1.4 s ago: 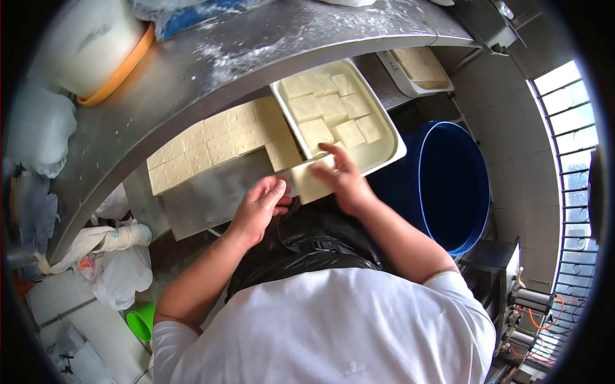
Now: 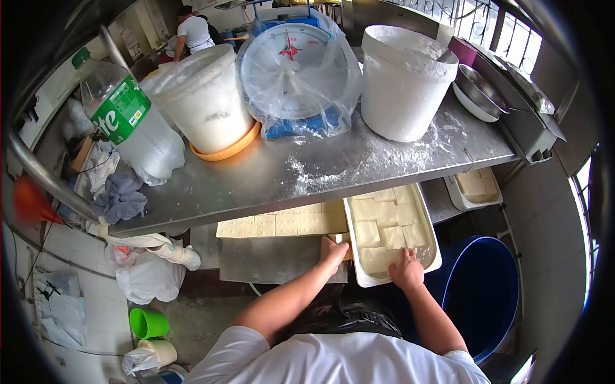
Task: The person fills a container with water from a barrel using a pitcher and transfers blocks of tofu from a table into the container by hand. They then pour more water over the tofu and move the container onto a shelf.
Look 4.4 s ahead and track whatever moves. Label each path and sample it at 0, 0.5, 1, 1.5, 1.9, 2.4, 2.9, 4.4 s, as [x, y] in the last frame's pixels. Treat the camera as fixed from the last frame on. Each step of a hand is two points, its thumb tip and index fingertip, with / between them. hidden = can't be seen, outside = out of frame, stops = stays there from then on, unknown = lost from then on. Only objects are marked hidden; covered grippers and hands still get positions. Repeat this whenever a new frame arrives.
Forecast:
tofu block: [338, 241] [327, 252] [383, 258] [423, 251] [416, 253] [403, 255] [397, 256] hidden
left hand: [346, 240]/[336, 238] [328, 247]/[329, 241] [336, 256]/[342, 254] [272, 277]/[277, 282] [272, 282]/[276, 290] [270, 279]/[273, 280] [273, 279]/[277, 280] [234, 224]/[228, 225]
right hand: [394, 263]/[404, 250] [391, 257]/[400, 243] [393, 247]/[390, 239] [420, 243]/[424, 230] [416, 249]/[422, 238] [409, 259]/[415, 243] [395, 225]/[400, 211] [326, 233]/[327, 223]

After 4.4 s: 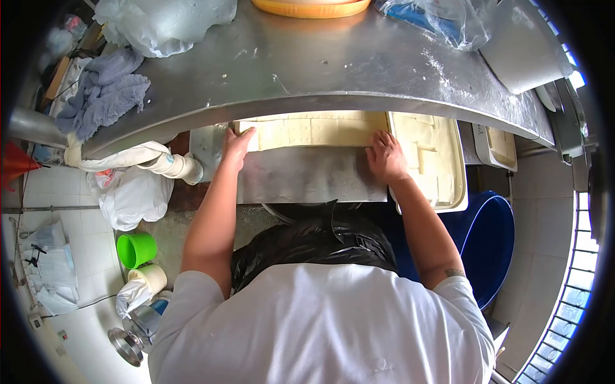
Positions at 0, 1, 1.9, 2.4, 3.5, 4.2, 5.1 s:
tofu block: [248, 136] [420, 130] hidden hidden hidden hidden hidden
tofu block: [273, 134] [264, 135] [271, 143] [434, 137] hidden hidden hidden
tofu block: [299, 132] [299, 132] [299, 132] [299, 132] [331, 139] [445, 136] hidden
tofu block: [325, 132] [325, 132] [325, 132] [325, 132] [325, 132] [339, 130] [396, 146]
left hand: [253, 125]/[242, 126] [259, 119]/[244, 127] [269, 133]/[274, 131] [289, 115]/[280, 117] [320, 120]/[325, 121] [347, 120]/[325, 120] [374, 129]/[377, 126]
right hand: [371, 147]/[373, 136] [424, 116]/[425, 110] [358, 130]/[368, 115] [443, 124]/[439, 121] [366, 132]/[372, 116] [446, 128]/[445, 127] [401, 140]/[398, 134]

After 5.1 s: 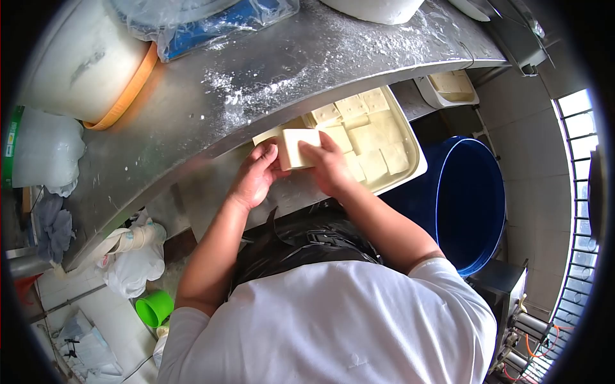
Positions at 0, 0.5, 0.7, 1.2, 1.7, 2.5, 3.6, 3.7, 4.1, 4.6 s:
tofu block: [300, 149] [336, 138] [335, 137] [321, 140] hidden hidden hidden hidden hidden hidden
tofu block: hidden hidden hidden [187, 191] [318, 156] [359, 125] hidden hidden hidden hidden
tofu block: hidden hidden hidden hidden hidden hidden hidden hidden [249, 178] [361, 165]
left hand: [267, 144]/[276, 136] [177, 165]/[164, 148] [176, 173]/[164, 154] [194, 196]/[185, 176] [223, 141]/[215, 129] [208, 174]/[198, 156] [223, 144]/[213, 124] [228, 151]/[219, 131] [251, 176]/[251, 161] [250, 114]/[238, 92]
right hand: [303, 140]/[305, 130] [337, 129]/[341, 127] [338, 129]/[341, 124] [269, 163]/[267, 145] [327, 141]/[328, 131] [353, 125]/[367, 116] [378, 115]/[385, 114] [379, 113]/[387, 112] [296, 162]/[305, 134] [363, 151]/[367, 145]

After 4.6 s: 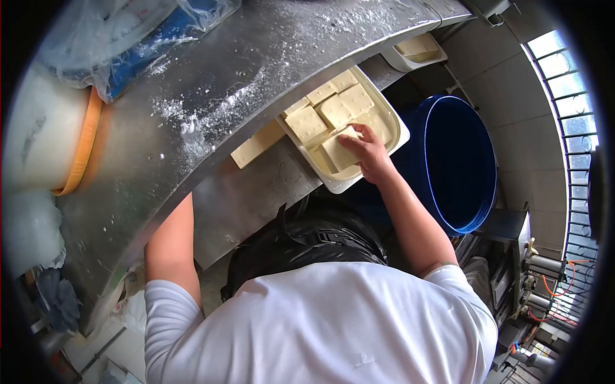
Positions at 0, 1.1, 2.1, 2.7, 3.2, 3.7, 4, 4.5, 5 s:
flat steel sheet: [245, 192] [245, 192] [245, 192] [230, 201] [235, 200] stops
tofu block: [246, 153] [246, 153] [246, 153] [246, 153] [232, 157] [228, 182] [282, 127] hidden hidden
tofu block: [270, 135] [270, 135] [270, 135] [270, 135] [258, 146] stops
left hand: [217, 124]/[199, 104] [260, 162]/[269, 152] [243, 221]/[203, 199] [226, 229]/[191, 208] [238, 143]/[224, 152] [226, 167]/[226, 165] [234, 135]/[240, 128] [248, 107]/[230, 88] [238, 159]/[224, 139]
right hand: [342, 134]/[344, 127] [276, 180]/[278, 147] [312, 33]/[306, 31] [278, 69]/[278, 58] [254, 149]/[267, 134] [252, 157]/[260, 127] [280, 107]/[278, 97] [323, 43]/[322, 32] [270, 76]/[263, 66]

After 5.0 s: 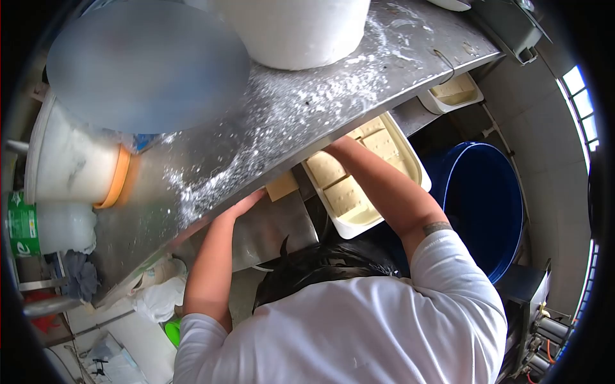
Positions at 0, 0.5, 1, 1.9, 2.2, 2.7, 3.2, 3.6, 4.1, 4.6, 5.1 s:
tofu block: hidden [262, 206] [381, 200] [367, 193] [367, 193] hidden hidden hidden hidden hidden hidden
tofu block: [282, 186] [282, 186] [282, 186] [298, 173] [290, 182] [356, 175] [395, 172] [371, 185] [371, 185] hidden hidden
tofu block: hidden hidden [271, 170] [271, 170] [271, 170] [271, 170] [271, 170] [287, 178] [272, 185] hidden hidden
left hand: [263, 191]/[252, 170] [249, 187]/[264, 182] [307, 182]/[308, 180] [297, 171]/[290, 167] [286, 176]/[286, 168] [284, 171]/[289, 170] [277, 148]/[268, 133] [292, 185]/[282, 163] [253, 173]/[272, 168] [253, 235]/[228, 226] [251, 241]/[217, 225]
right hand: [293, 120]/[288, 108] [256, 201]/[260, 177] [390, 186]/[386, 177] [318, 203]/[321, 183] [310, 196]/[312, 180] [369, 171]/[367, 159] [397, 172]/[402, 161] [392, 163]/[403, 150] [274, 176]/[281, 152] [300, 92]/[297, 85] [282, 101]/[282, 90]

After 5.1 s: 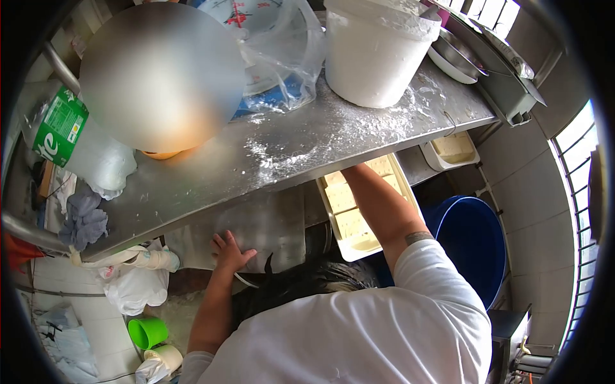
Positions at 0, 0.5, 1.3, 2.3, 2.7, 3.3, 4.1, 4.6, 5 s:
right hand: [318, 133]/[318, 124] [306, 141]/[306, 130] [259, 186]/[259, 177] [384, 269]/[389, 262] [390, 223]/[400, 204] [390, 220]/[398, 199] [387, 219]/[397, 199] [385, 219]/[396, 197] [393, 219]/[409, 202]

